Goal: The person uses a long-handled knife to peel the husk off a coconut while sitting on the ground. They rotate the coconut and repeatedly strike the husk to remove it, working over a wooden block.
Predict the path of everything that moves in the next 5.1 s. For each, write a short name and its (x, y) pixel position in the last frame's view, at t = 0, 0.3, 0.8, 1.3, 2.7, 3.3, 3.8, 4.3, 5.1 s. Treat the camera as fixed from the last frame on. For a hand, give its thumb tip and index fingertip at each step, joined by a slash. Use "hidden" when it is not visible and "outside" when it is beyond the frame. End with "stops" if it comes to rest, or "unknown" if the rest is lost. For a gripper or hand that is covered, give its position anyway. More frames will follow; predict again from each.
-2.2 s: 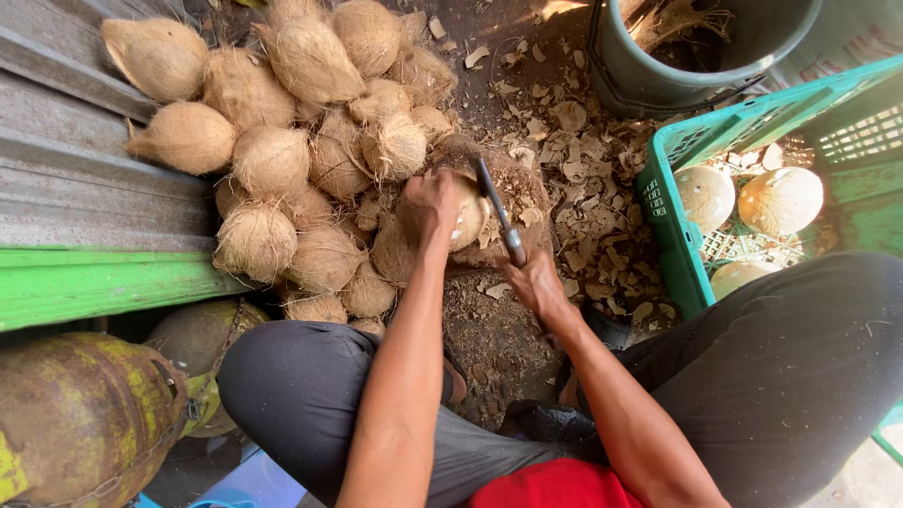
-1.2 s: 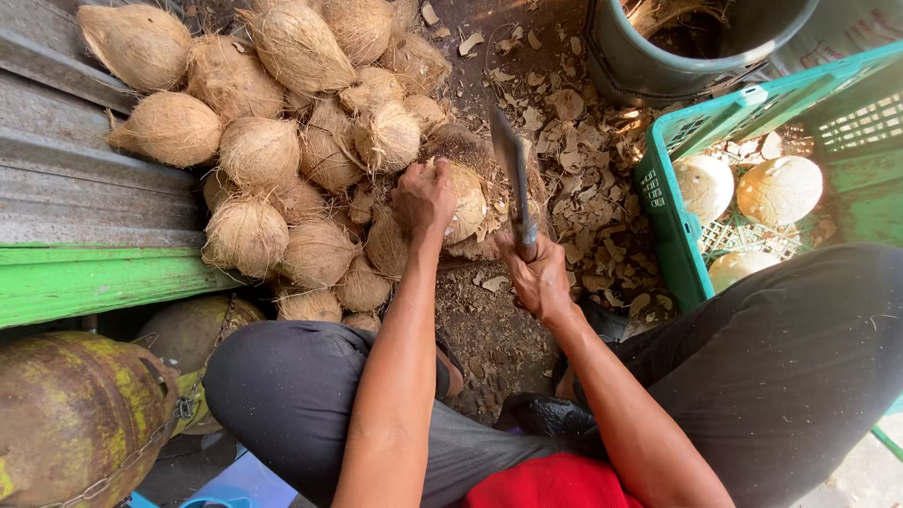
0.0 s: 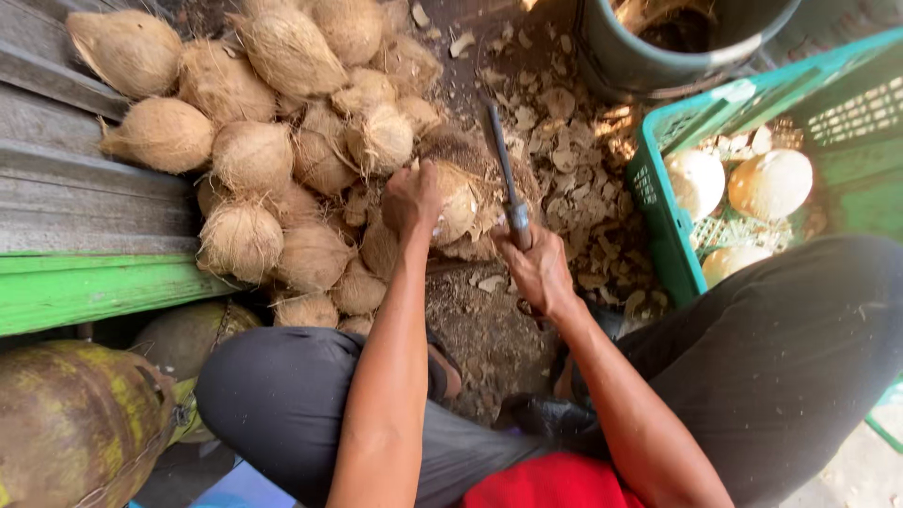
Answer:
partly shelled coconut: (439, 203) (437, 200) (441, 196) (435, 203) (423, 208) (425, 213) (426, 212) (424, 214) (432, 203)
long-handled cleaver knife: (516, 212) (514, 223) (500, 218) (505, 214) (527, 201) (486, 226) (506, 211) (505, 213) (506, 220)
left hand: (423, 160)/(420, 186) (415, 159)/(416, 177) (428, 159)/(424, 183) (419, 168)/(419, 192) (412, 187)/(399, 197) (414, 190)/(383, 199) (415, 195)/(386, 188) (411, 187)/(380, 191) (419, 162)/(421, 166)
right hand: (503, 244)/(508, 255) (497, 245)/(509, 255) (490, 241)/(512, 264) (495, 242)/(512, 260) (512, 235)/(522, 238) (477, 254)/(493, 266) (488, 243)/(505, 257) (490, 245)/(499, 253) (491, 251)/(514, 265)

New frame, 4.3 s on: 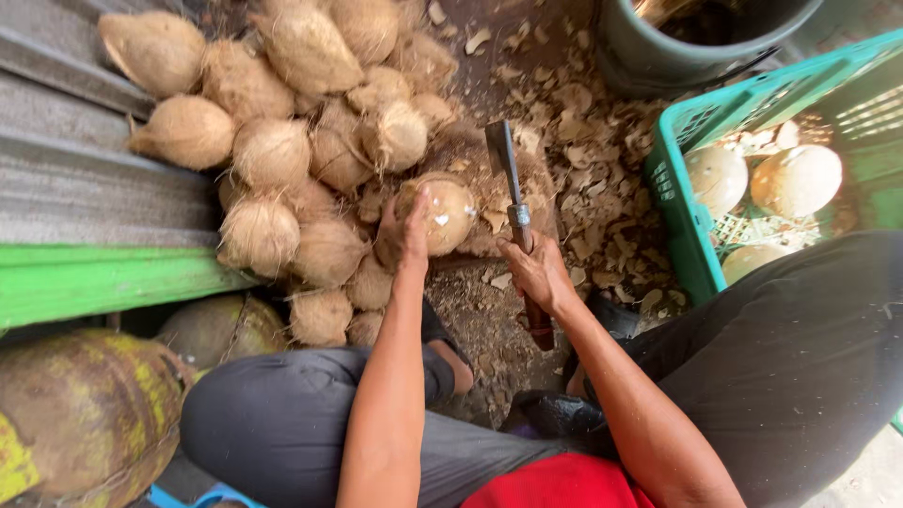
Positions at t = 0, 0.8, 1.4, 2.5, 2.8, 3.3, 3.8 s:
partly shelled coconut: (437, 214) (446, 204) (446, 203) (442, 206) (442, 203) (457, 196) (456, 202)
long-handled cleaver knife: (519, 214) (519, 221) (545, 208) (504, 225) (525, 217) (543, 208) (559, 214)
left hand: (425, 187)/(394, 191) (434, 163)/(435, 167) (427, 157)/(432, 179) (437, 157)/(426, 186) (438, 172)/(418, 163) (435, 161)/(436, 170) (444, 166)/(429, 169)
right hand: (504, 246)/(512, 254) (504, 252)/(527, 266) (520, 235)/(518, 243) (502, 257)/(517, 271) (507, 247)/(525, 264) (526, 247)/(529, 256) (523, 233)/(536, 256)

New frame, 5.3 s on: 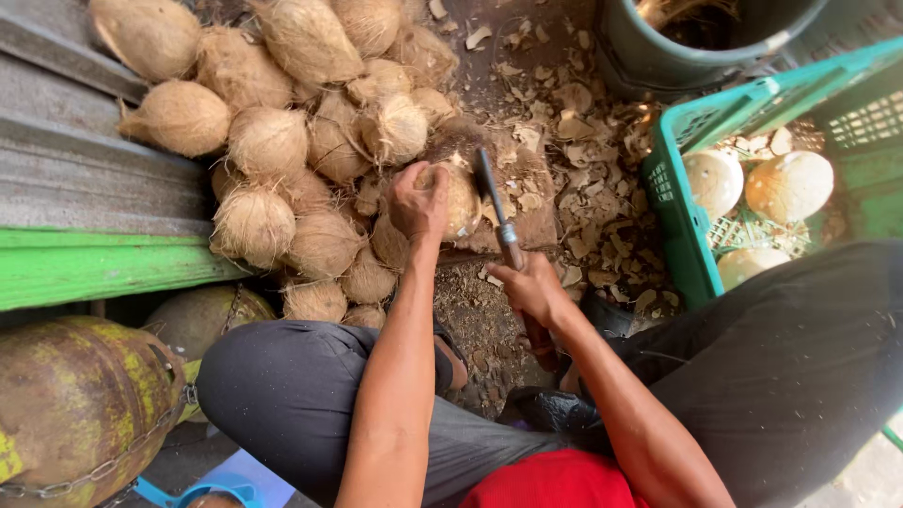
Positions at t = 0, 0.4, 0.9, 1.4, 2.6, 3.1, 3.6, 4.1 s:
partly shelled coconut: (443, 202) (448, 200) (417, 198) (456, 194) (444, 208) (449, 206) (449, 206) (468, 195)
long-handled cleaver knife: (505, 233) (526, 224) (502, 234) (534, 205) (511, 227) (508, 233) (502, 232) (536, 219)
left hand: (440, 168)/(429, 171) (441, 166)/(430, 167) (399, 167)/(395, 176) (429, 160)/(439, 174) (412, 178)/(425, 190) (425, 169)/(433, 178) (425, 176)/(436, 185) (452, 164)/(455, 177)
right hand: (495, 267)/(513, 279) (499, 251)/(509, 266) (490, 266)/(499, 277) (519, 238)/(534, 258) (502, 256)/(522, 272) (499, 260)/(518, 278) (501, 264)/(521, 272) (524, 255)/(532, 270)

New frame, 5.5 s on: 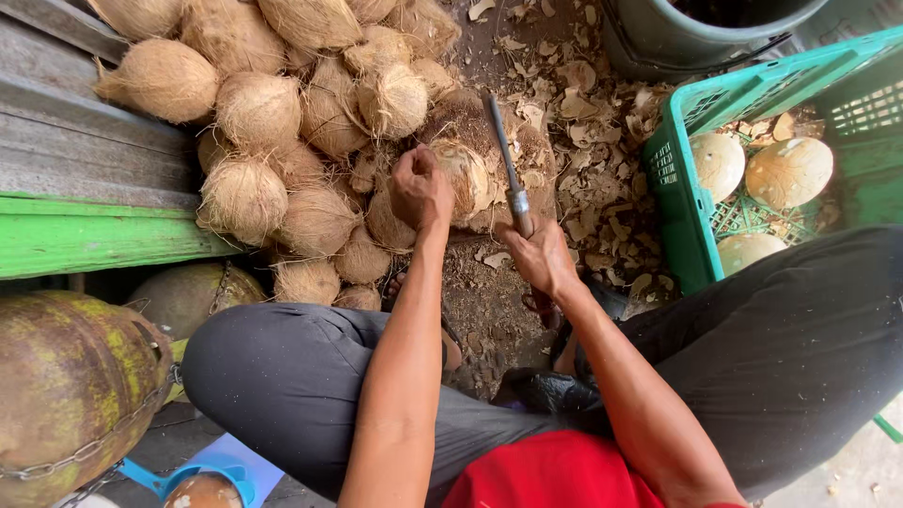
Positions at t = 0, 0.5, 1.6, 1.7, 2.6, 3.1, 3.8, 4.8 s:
long-handled cleaver knife: (516, 199) (512, 198) (516, 210) (504, 219) (508, 212) (522, 203) (519, 216) (528, 198)
left hand: (421, 152)/(431, 169) (417, 155)/(425, 172) (418, 162)/(410, 163) (416, 161)/(415, 164) (421, 138)/(417, 165) (426, 143)/(426, 171) (432, 141)/(426, 164) (414, 155)/(416, 171)
right hand: (508, 232)/(522, 250) (503, 238)/(519, 251) (498, 227)/(514, 249) (498, 250)/(504, 264) (505, 235)/(508, 241) (516, 230)/(527, 247) (506, 237)/(525, 257) (519, 224)/(524, 229)

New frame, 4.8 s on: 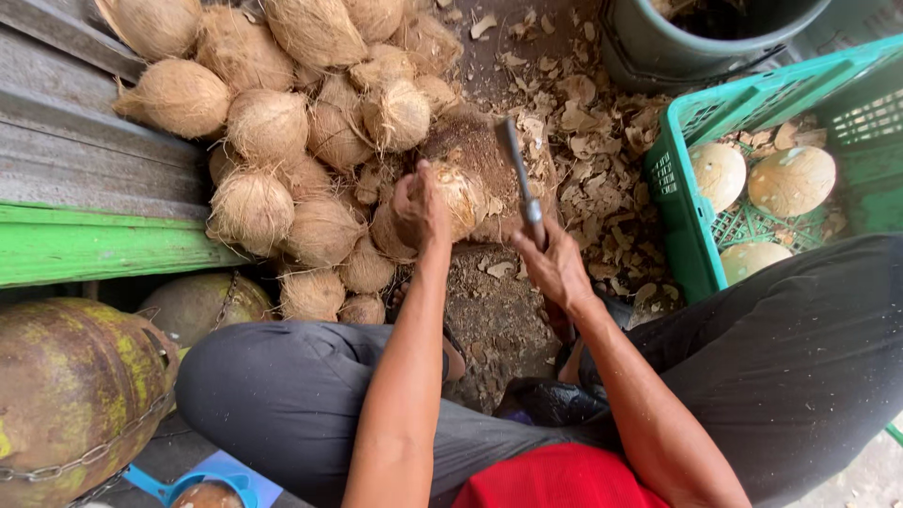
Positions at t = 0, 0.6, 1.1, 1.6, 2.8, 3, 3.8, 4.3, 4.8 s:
long-handled cleaver knife: (531, 209) (551, 200) (506, 225) (506, 221) (516, 220) (500, 234) (516, 218) (511, 232) (542, 196)
left hand: (418, 168)/(421, 184) (418, 165)/(427, 180) (422, 159)/(432, 165) (415, 162)/(421, 174) (415, 171)/(422, 186) (410, 163)/(405, 173) (433, 186)/(409, 169) (421, 168)/(403, 169) (449, 192)/(412, 161)
right hand: (522, 234)/(527, 239) (516, 225)/(522, 248) (493, 255)/(495, 260) (493, 239)/(507, 259) (497, 238)/(507, 262) (485, 259)/(502, 275) (501, 238)/(507, 253) (505, 259)/(516, 268) (520, 220)/(532, 237)

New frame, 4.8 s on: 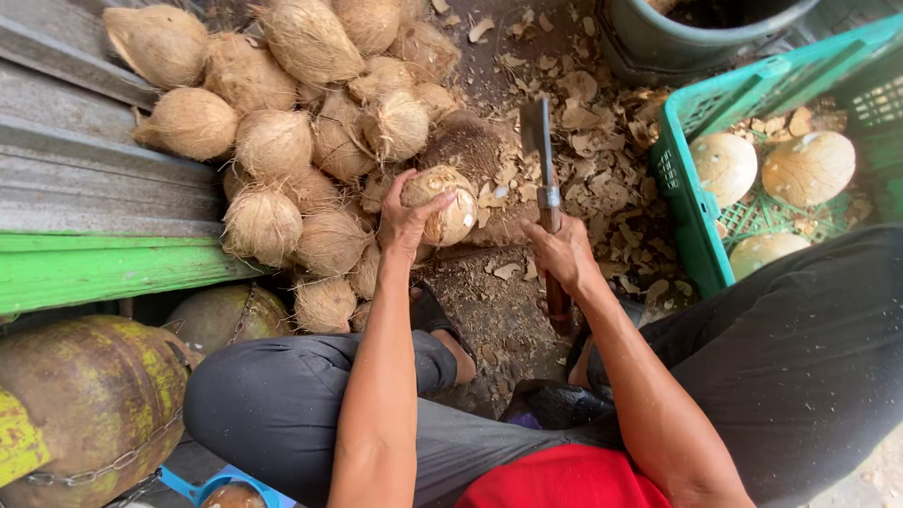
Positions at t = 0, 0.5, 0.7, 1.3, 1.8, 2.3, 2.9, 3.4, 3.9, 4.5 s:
long-handled cleaver knife: (547, 196) (518, 216) (511, 226) (512, 222) (533, 204) (503, 231) (494, 233) (508, 238) (502, 246) (536, 196)
left hand: (454, 197)/(417, 168) (419, 163)/(428, 179) (421, 160)/(427, 176) (421, 164)/(426, 180) (416, 164)/(422, 183) (419, 168)/(427, 185) (413, 170)/(421, 186) (415, 164)/(420, 182) (417, 172)/(408, 183) (429, 185)/(410, 178)
right hand: (526, 221)/(539, 237) (502, 248)/(509, 259) (498, 237)/(504, 257) (496, 239)/(514, 259) (507, 228)/(513, 251) (495, 262)/(508, 277) (482, 254)/(506, 271) (492, 261)/(508, 281) (484, 271)/(497, 279) (516, 228)/(529, 235)

